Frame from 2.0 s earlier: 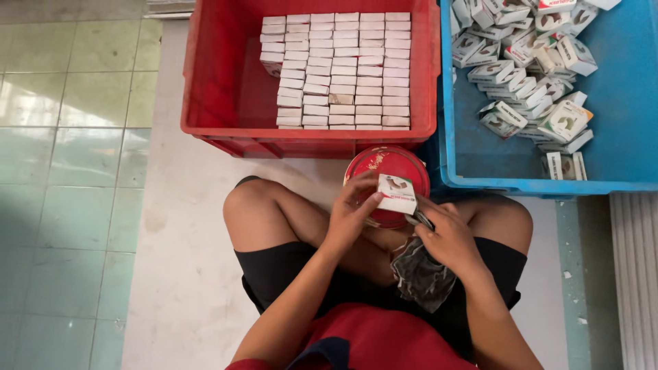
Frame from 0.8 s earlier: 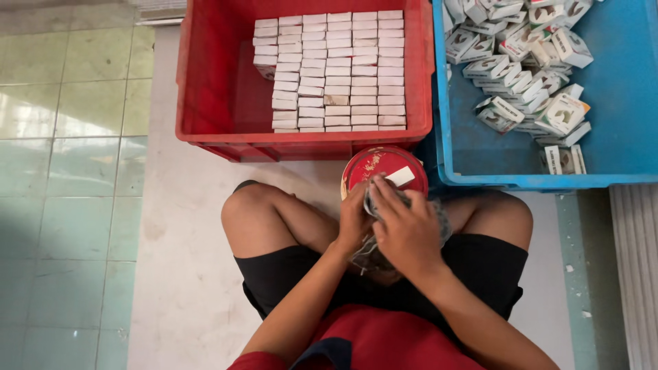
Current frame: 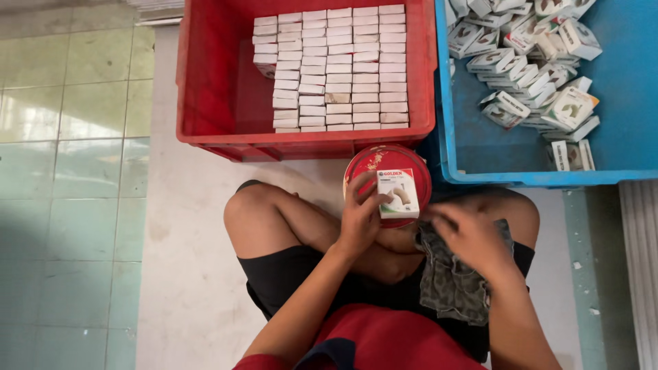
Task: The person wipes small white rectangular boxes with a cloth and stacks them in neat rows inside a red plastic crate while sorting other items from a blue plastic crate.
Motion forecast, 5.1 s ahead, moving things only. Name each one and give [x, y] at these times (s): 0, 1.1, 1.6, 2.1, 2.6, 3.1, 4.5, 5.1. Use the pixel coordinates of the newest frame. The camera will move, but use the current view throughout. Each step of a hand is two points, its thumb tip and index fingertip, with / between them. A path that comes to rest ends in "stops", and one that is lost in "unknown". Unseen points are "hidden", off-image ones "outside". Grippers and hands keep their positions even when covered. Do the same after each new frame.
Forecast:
small white printed box: [397, 193] [392, 183] [395, 189] [399, 191] [401, 191] [400, 189] [406, 185] [409, 183]
left hand: [379, 199]/[389, 199] [386, 193]/[386, 176] [387, 195]/[387, 183] [394, 197]/[391, 183] [393, 192]/[389, 190] [403, 198]/[387, 170] [394, 200]/[397, 172] [397, 198]/[399, 168]
right hand: [430, 221]/[424, 205] [399, 187]/[399, 169] [398, 196]/[396, 163] [399, 200]/[397, 165] [400, 201]/[400, 166] [417, 180]/[412, 185] [414, 192]/[414, 188] [418, 180]/[425, 180]

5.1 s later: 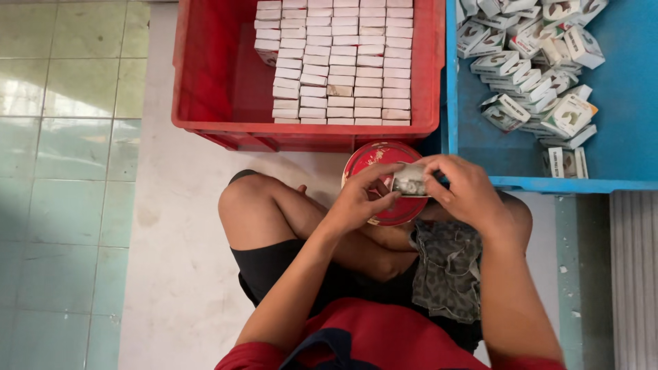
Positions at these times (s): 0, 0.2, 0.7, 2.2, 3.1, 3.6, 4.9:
small white printed box: [410, 181] [415, 181] [410, 179] [404, 185] [401, 191] [403, 193] [401, 187]
left hand: [397, 195]/[401, 165] [399, 195]/[402, 166] [400, 191]/[399, 164] [397, 191]/[391, 166] [388, 188]/[390, 173] [387, 194]/[395, 184] [387, 195]/[392, 183]
right hand: [420, 178]/[426, 179] [432, 174]/[435, 173] [426, 169]/[428, 166] [415, 189]/[415, 178] [415, 192]/[412, 186] [417, 195]/[412, 188] [408, 193]/[410, 185]

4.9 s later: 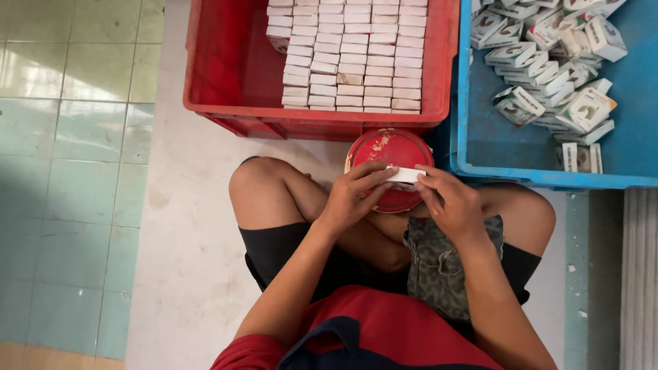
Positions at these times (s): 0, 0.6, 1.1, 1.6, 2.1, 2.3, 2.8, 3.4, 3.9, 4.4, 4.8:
small white printed box: [405, 177] [406, 179] [407, 179] [404, 176] [409, 176] [407, 175] [407, 181] [380, 193] [285, 59] [275, 33] [279, 44]
left hand: [391, 184]/[396, 172] [391, 186]/[396, 169] [392, 187]/[397, 171] [402, 194]/[397, 166] [418, 188]/[403, 160] [415, 189]/[405, 164] [415, 193]/[406, 169] [376, 186]/[373, 164] [272, 70]/[271, 44] [278, 40]/[270, 33] [282, 47]/[274, 50]
right hand: [412, 183]/[414, 175] [421, 186]/[425, 174] [426, 180]/[428, 180] [422, 175]/[424, 172] [422, 178]/[427, 176] [419, 180]/[423, 177] [409, 198]/[417, 185] [393, 182]/[397, 165] [300, 75]/[306, 52] [291, 54]/[287, 39] [296, 59]/[291, 49]

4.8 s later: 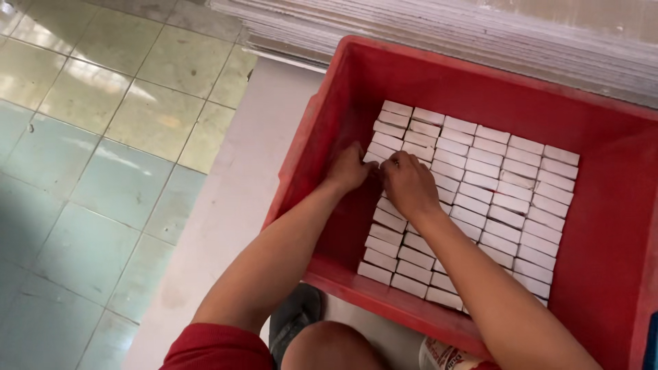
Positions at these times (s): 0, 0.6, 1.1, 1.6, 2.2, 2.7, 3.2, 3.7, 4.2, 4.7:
left hand: [376, 165]/[363, 161] [379, 170]/[363, 158] [371, 151]/[374, 132] outside outside outside [635, 283]/[646, 259] outside outside outside
right hand: [388, 184]/[386, 170] [381, 204]/[385, 173] [438, 207]/[442, 181] outside outside outside [651, 302]/outside outside outside outside

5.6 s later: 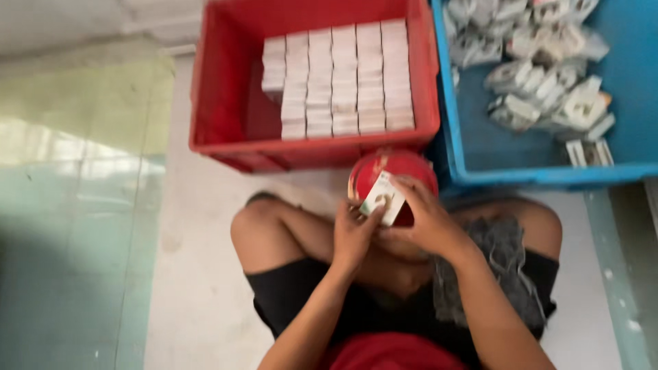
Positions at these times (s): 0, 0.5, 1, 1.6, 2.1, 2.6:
gray patterned cloth: [487, 272] [487, 272] [476, 253] [441, 220] [433, 224] [435, 222]
left hand: [381, 207]/[365, 205] [394, 238]/[382, 164] [397, 233]/[385, 172] [386, 228]/[381, 171] [385, 229]/[378, 169] [383, 217]/[377, 169]
right hand: [385, 235]/[392, 177] [421, 237]/[437, 191] [472, 239]/[460, 208] [404, 203]/[395, 172] [394, 222]/[378, 199] [384, 232]/[370, 213]

